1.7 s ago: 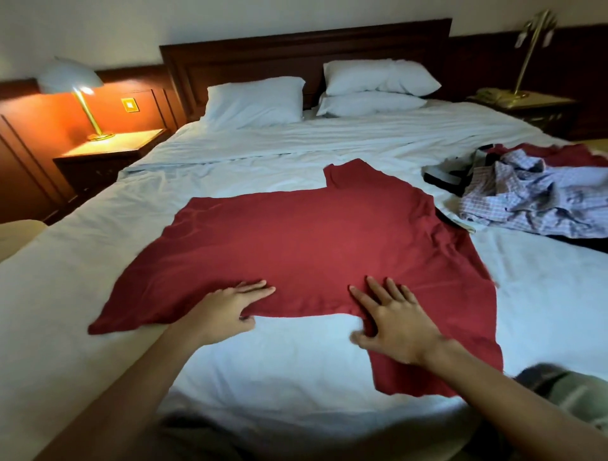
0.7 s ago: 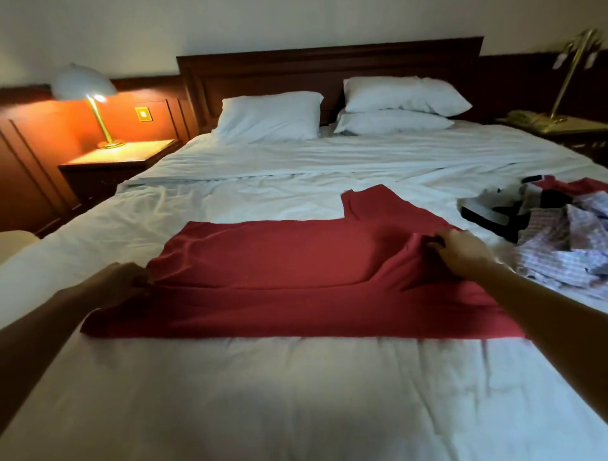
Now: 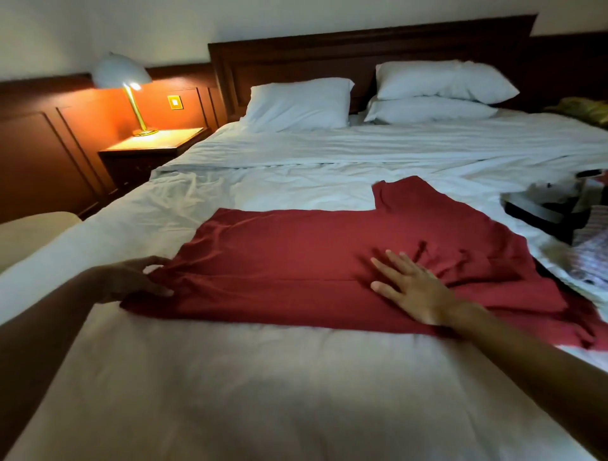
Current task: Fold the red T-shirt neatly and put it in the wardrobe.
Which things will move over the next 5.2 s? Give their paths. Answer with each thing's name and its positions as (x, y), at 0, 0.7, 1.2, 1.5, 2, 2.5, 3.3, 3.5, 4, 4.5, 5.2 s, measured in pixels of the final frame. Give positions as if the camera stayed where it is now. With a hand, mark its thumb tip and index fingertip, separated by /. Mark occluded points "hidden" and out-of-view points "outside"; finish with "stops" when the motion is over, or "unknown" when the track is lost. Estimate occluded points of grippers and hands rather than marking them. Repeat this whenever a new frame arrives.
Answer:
red polo shirt with plaid collar: (337, 266) (328, 266) (344, 265) (353, 267) (358, 260) (376, 280) (359, 255) (358, 261) (354, 264) (360, 263) (348, 260)
left hand: (170, 297)/(177, 271) (276, 303)/(276, 275) (323, 294)/(313, 263) (451, 281)/(417, 263) (433, 251)/(427, 240) (412, 252)/(419, 242) (404, 287)/(415, 270) (424, 297)/(425, 275) (421, 290)/(422, 267) (432, 321)/(426, 282) (301, 279)/(277, 287)
right hand: (374, 282)/(373, 257) (380, 303)/(387, 268) (458, 267)/(470, 221) (499, 293)/(519, 273) (486, 227)/(483, 205) (531, 269)/(513, 239) (517, 291)/(502, 281) (505, 300)/(496, 282) (521, 295)/(507, 284) (492, 322)/(470, 286) (438, 275)/(446, 287)

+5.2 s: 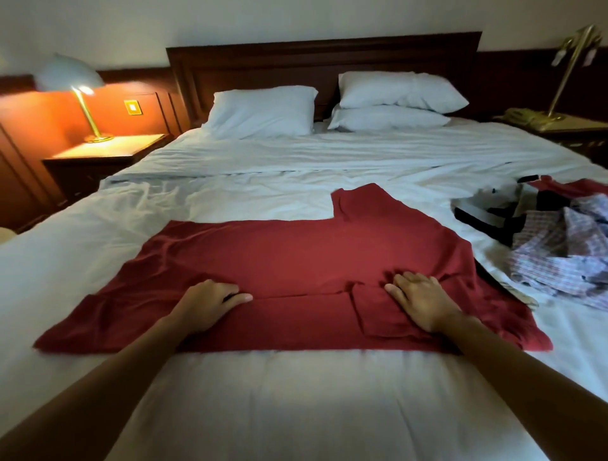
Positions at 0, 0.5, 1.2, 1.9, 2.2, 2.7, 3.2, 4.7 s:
red polo shirt with plaid collar: (299, 274) (287, 275) (295, 278) (295, 335) (296, 386) (299, 359) (289, 346) (309, 384)
left hand: (249, 296)/(227, 305) (145, 304)/(122, 308) (166, 342)/(225, 319) (65, 391)/(152, 370) outside/(117, 425) (238, 365)/(234, 325) (242, 286)/(235, 258) (98, 353)/(136, 322)
right hand: (386, 285)/(397, 295) (397, 300)/(397, 284) (452, 333)/(395, 312) (522, 401)/(432, 380) outside (397, 355)/(391, 312) (346, 274)/(339, 247) (471, 374)/(464, 374)

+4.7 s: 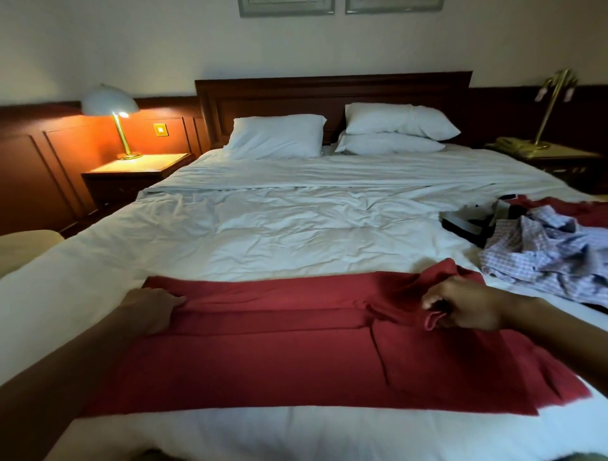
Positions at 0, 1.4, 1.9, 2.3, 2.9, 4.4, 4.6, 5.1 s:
red polo shirt with plaid collar: (323, 335) (338, 342) (344, 350) (345, 342) (335, 340) (327, 337) stops
left hand: (166, 311)/(189, 294) (408, 318)/(405, 312) (449, 336)/(445, 315) (436, 295)/(429, 296) (413, 262)/(410, 265) (384, 292)/(382, 266) (385, 299)/(382, 268) (380, 310)/(391, 277)
right hand: (440, 325)/(435, 324) (473, 285)/(441, 271) (460, 286)/(451, 281) (464, 287)/(452, 281) (471, 296)/(451, 298) (450, 297)/(426, 277) (442, 285)/(434, 273) (453, 293)/(439, 271)

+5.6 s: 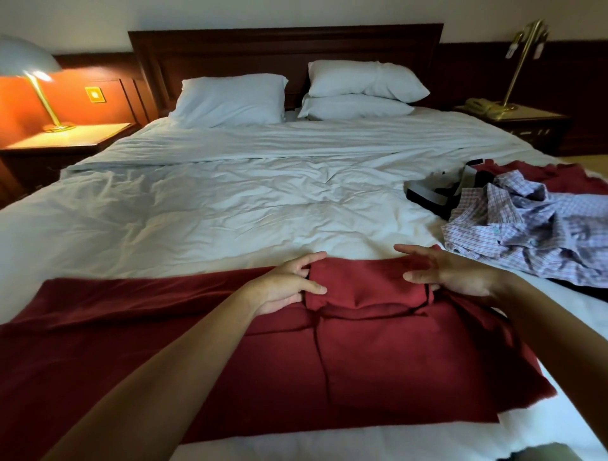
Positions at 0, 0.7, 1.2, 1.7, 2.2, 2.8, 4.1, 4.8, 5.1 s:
red polo shirt with plaid collar: (271, 337) (271, 337) (271, 337) (272, 339) (263, 341) (251, 343) (242, 347) stops
left hand: (326, 296)/(331, 257) (313, 296)/(322, 252) (331, 304)/(337, 274) (277, 282)/(273, 261) (166, 296)/(171, 273) (73, 306)/(71, 298) (68, 280)/(59, 291) (15, 349)/(39, 309) outside/(30, 324)
right hand: (404, 281)/(390, 249) (439, 282)/(415, 239) (397, 282)/(385, 252) (346, 274)/(340, 252) (302, 278)/(292, 269) (225, 322)/(223, 298) (175, 315)/(195, 291) (137, 351)/(181, 306) (137, 352)/(180, 306)

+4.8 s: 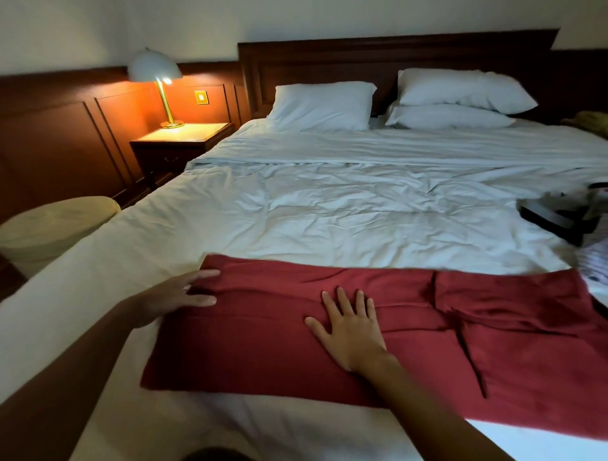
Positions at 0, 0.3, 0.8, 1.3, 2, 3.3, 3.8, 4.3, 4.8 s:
red polo shirt with plaid collar: (385, 335) (393, 336) (391, 337) (483, 343) (482, 348) (461, 344) (453, 343) (463, 343) (483, 344)
left hand: (220, 302)/(223, 274) (213, 329)/(219, 285) (267, 288)/(263, 244) (452, 281)/(439, 264) (408, 375)/(404, 317) (376, 303)/(353, 280) (346, 261)/(345, 264) (395, 288)/(384, 264) (411, 334)/(394, 296)
right hand: (310, 321)/(324, 290) (311, 322)/(324, 290) (362, 303)/(363, 274) (492, 323)/(475, 297) (464, 359)/(466, 319) (472, 332)/(469, 306) (421, 282)/(422, 266) (462, 301)/(462, 277) (449, 363)/(452, 318)

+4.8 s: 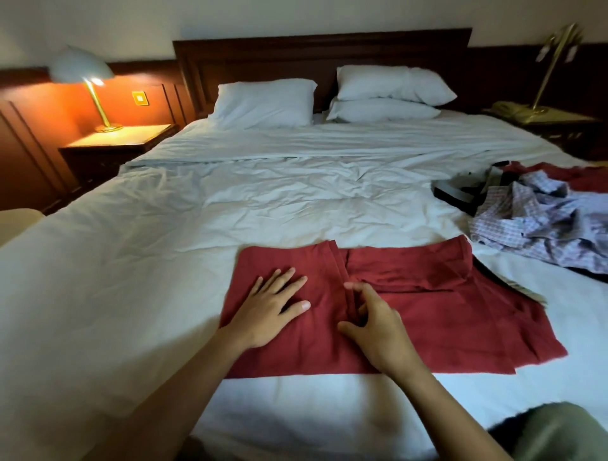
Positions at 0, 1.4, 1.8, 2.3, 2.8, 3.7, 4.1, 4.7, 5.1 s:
red polo shirt with plaid collar: (371, 306) (363, 310) (374, 312) (370, 311) (362, 302) (284, 322) (289, 319) (273, 293) (340, 308)
left hand: (307, 305)/(306, 275) (267, 272)/(265, 254) (267, 272)/(272, 253) (327, 288)/(319, 264) (290, 254)/(297, 252) (233, 259)/(243, 270) (246, 305)/(246, 287) (227, 261)/(245, 250) (326, 251)/(314, 211)
right hand: (340, 326)/(343, 286) (305, 271)/(328, 249) (388, 253)/(391, 238) (425, 270)/(456, 259) (432, 254)/(434, 226) (278, 285)/(275, 285) (310, 253)/(316, 233) (332, 246)/(334, 222) (420, 325)/(423, 301)

